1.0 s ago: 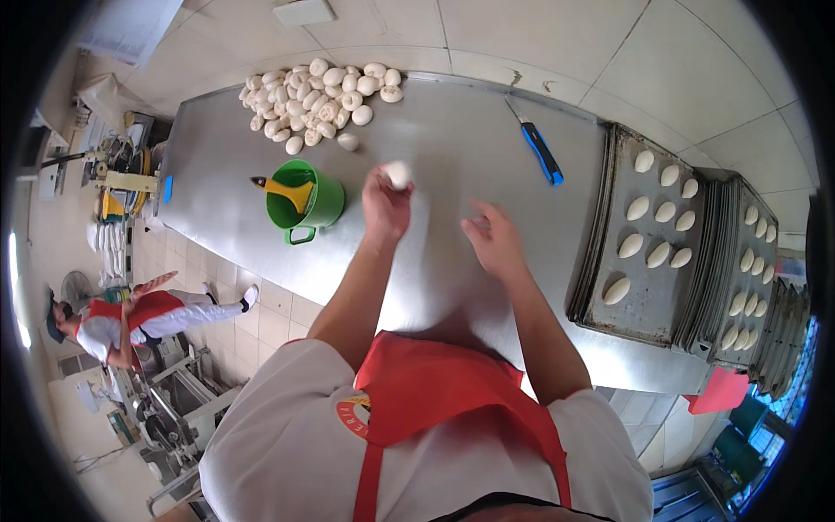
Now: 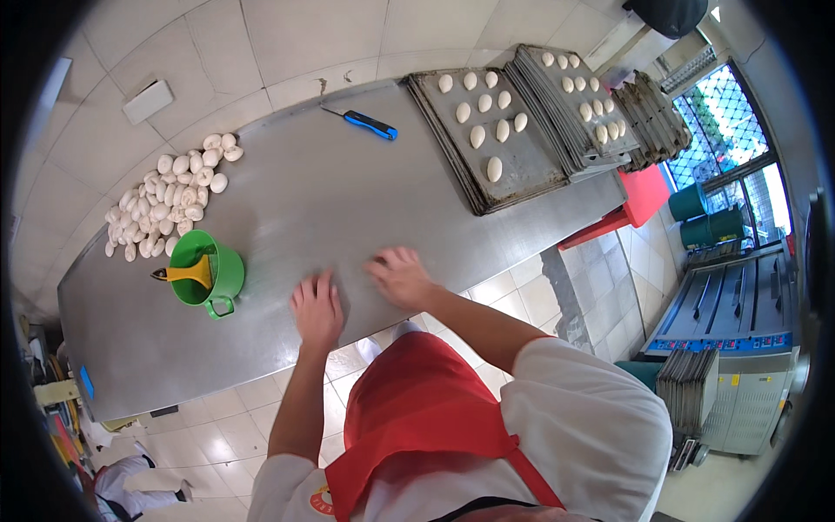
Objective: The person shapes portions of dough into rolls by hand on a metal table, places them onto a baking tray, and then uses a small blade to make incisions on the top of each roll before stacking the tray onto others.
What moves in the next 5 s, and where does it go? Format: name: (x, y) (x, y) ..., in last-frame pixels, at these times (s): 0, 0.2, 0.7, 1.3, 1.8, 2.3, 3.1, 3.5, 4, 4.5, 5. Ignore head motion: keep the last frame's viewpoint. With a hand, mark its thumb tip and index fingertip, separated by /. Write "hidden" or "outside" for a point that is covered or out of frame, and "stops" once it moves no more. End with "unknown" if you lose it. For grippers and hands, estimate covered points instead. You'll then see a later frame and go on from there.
white dough roll: hidden hidden hidden hidden hidden hidden hidden (407, 241) (367, 232) (563, 118) (561, 140)
white dough roll: hidden hidden hidden hidden hidden hidden hidden (336, 244) (331, 227) (414, 209) (536, 145)
left hand: (325, 288)/(318, 273) (305, 271)/(304, 259) (301, 268)/(303, 253) (320, 275)/(320, 259) (327, 261)/(327, 243) (329, 239)/(327, 216) (329, 234)/(328, 211) (332, 234)/(333, 214) (333, 232)/(334, 211) (407, 201)/(405, 196) (533, 146)/(526, 142)
right hand: (379, 275)/(372, 263) (371, 239)/(370, 229) (380, 240)/(385, 235) (391, 259)/(396, 252) (387, 266)/(391, 259) (378, 255)/(383, 248) (370, 254)/(370, 236) (371, 253)/(371, 234) (366, 237)/(359, 217) (541, 131)/(552, 121) (545, 155)/(558, 142)

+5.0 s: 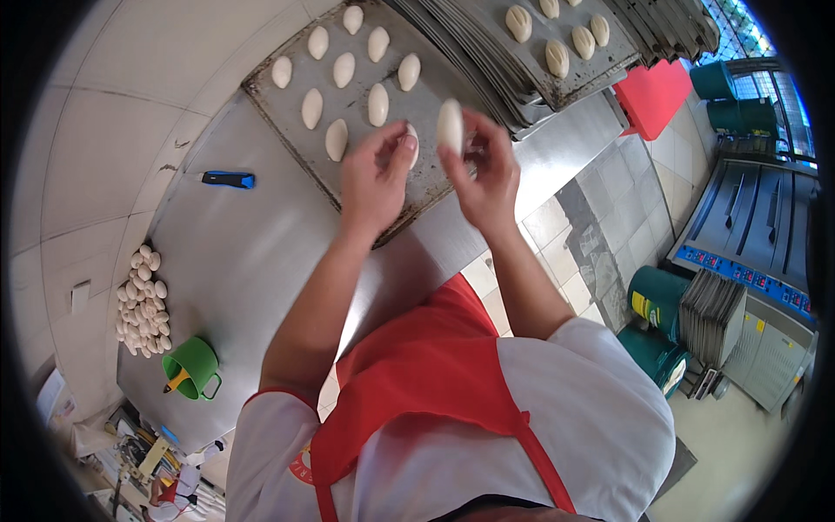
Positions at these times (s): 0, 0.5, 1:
left hand: (410, 143)/(404, 130) (406, 156)/(399, 135) (240, 166)/(219, 178)
right hand: (433, 153)/(459, 114) (439, 127)/(455, 101) (407, 176)/(420, 150)

